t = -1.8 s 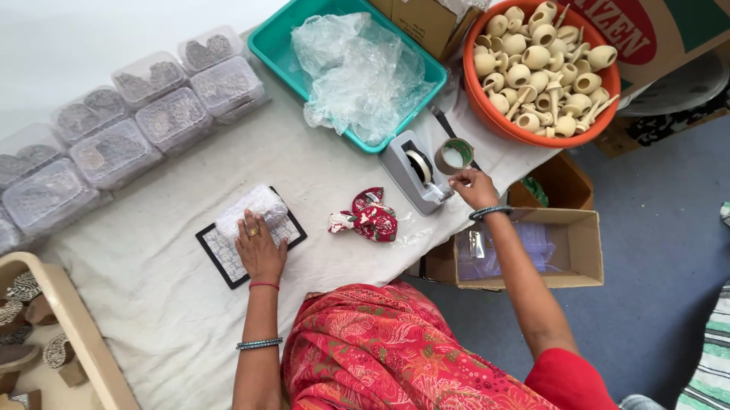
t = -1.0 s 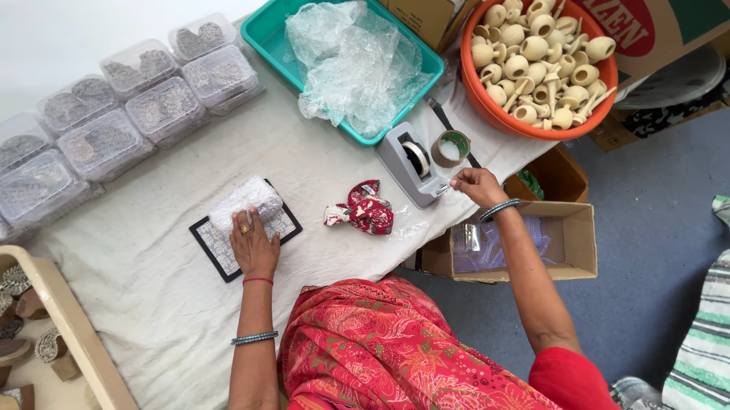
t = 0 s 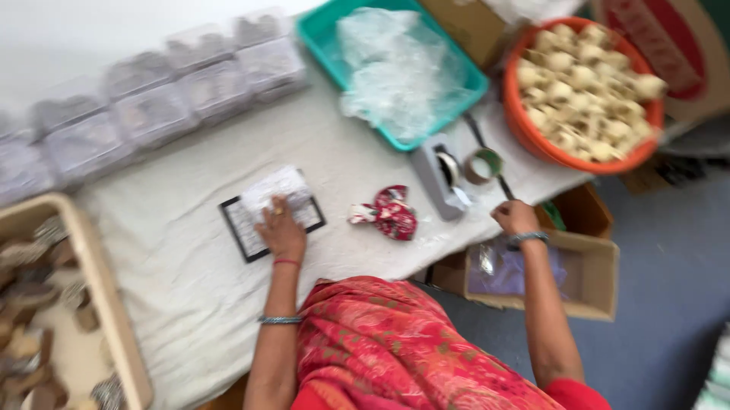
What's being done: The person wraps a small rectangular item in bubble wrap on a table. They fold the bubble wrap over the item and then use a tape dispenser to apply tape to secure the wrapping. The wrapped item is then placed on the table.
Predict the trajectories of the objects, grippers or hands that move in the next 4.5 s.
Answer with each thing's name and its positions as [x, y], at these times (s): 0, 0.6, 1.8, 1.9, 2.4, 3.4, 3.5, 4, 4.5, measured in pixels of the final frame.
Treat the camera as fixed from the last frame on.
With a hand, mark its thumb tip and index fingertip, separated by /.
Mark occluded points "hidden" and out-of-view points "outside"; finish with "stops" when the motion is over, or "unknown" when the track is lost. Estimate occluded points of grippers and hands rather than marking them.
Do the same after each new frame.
strip of clear tape: [385, 203] [276, 193] [280, 189] hidden hidden hidden hidden hidden hidden
strip of clear tape: hidden hidden hidden hidden hidden [465, 199] [470, 199] [469, 204] [482, 202]
left hand: [299, 224]/[279, 196] [284, 219]/[271, 198] [283, 222]/[271, 196] [284, 223]/[272, 198] [296, 225]/[276, 195] [295, 224]/[277, 191] [295, 224]/[277, 192] [296, 224]/[278, 192] [282, 224]/[273, 198]
right hand: [492, 215]/[495, 212] [273, 191]/[279, 187] [282, 190]/[302, 167] [296, 188]/[315, 166] [473, 177]/[477, 178] [467, 193]/[470, 197] [473, 190]/[477, 193] [474, 209]/[477, 213] [486, 207]/[493, 202]

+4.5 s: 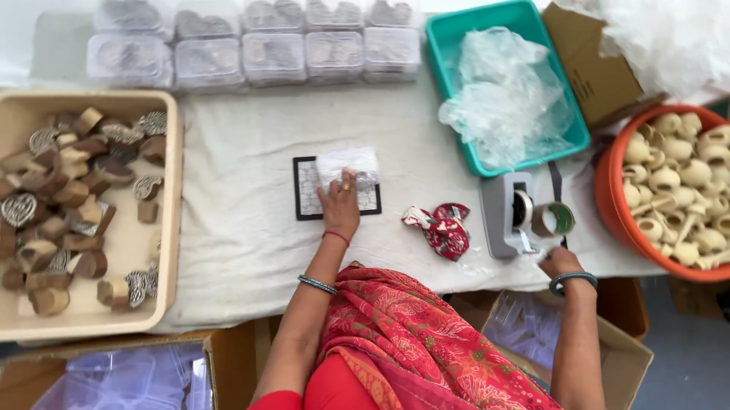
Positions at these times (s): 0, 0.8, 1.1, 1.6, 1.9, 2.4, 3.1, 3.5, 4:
clear plastic box with wrapped contents: [347, 167] [342, 163] [341, 164] [340, 164] [342, 164] [346, 165] [343, 183] stops
strip of clear tape: [536, 256] [349, 152] [345, 153] [352, 152] hidden hidden hidden hidden hidden
left hand: [348, 197]/[351, 170] [346, 195]/[346, 164] [346, 195]/[345, 164] [345, 195]/[345, 165] [354, 201]/[346, 169] [333, 179]/[312, 171] [327, 198]/[313, 184] [311, 173]/[300, 160] [317, 164]/[318, 165]
right hand: [539, 263]/[547, 261] [348, 148]/[357, 147] [345, 150]/[351, 147] [353, 148]/[361, 140] [372, 145]/[378, 140] [357, 170]/[377, 149] [381, 203]/[365, 184] [355, 199]/[367, 152] [354, 208]/[362, 158]

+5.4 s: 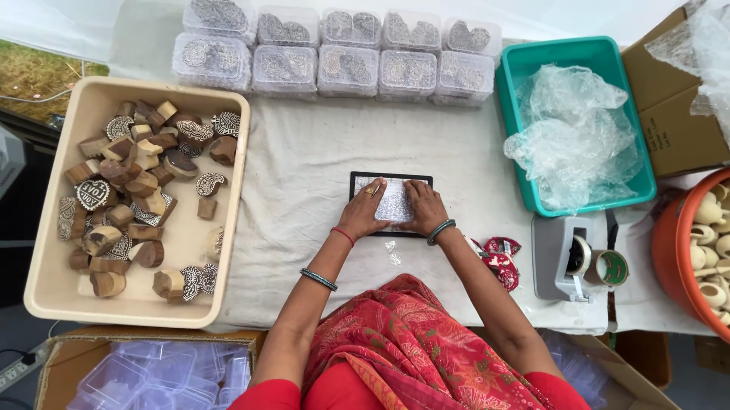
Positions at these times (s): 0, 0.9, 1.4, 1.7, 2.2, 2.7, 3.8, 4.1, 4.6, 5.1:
clear plastic box with wrapped contents: [395, 202] [395, 203] [398, 203] [397, 201] [399, 202] [400, 202] [397, 205] [396, 203] [399, 201] [373, 202]
left hand: [392, 223]/[384, 181] [389, 227]/[383, 182] [383, 229]/[382, 182] [389, 226]/[382, 182] [391, 219]/[382, 183] [385, 213]/[384, 181] [384, 208]/[379, 174] [384, 205]/[372, 178] [383, 198]/[371, 186] [356, 193]/[353, 186]
right hand: [398, 228]/[406, 181] [397, 231]/[405, 183] [400, 228]/[415, 188] [395, 224]/[413, 187] [403, 222]/[411, 186] [402, 221]/[415, 185] [402, 221]/[416, 185] [401, 220]/[425, 182] [401, 212]/[427, 185] [390, 201]/[396, 184]

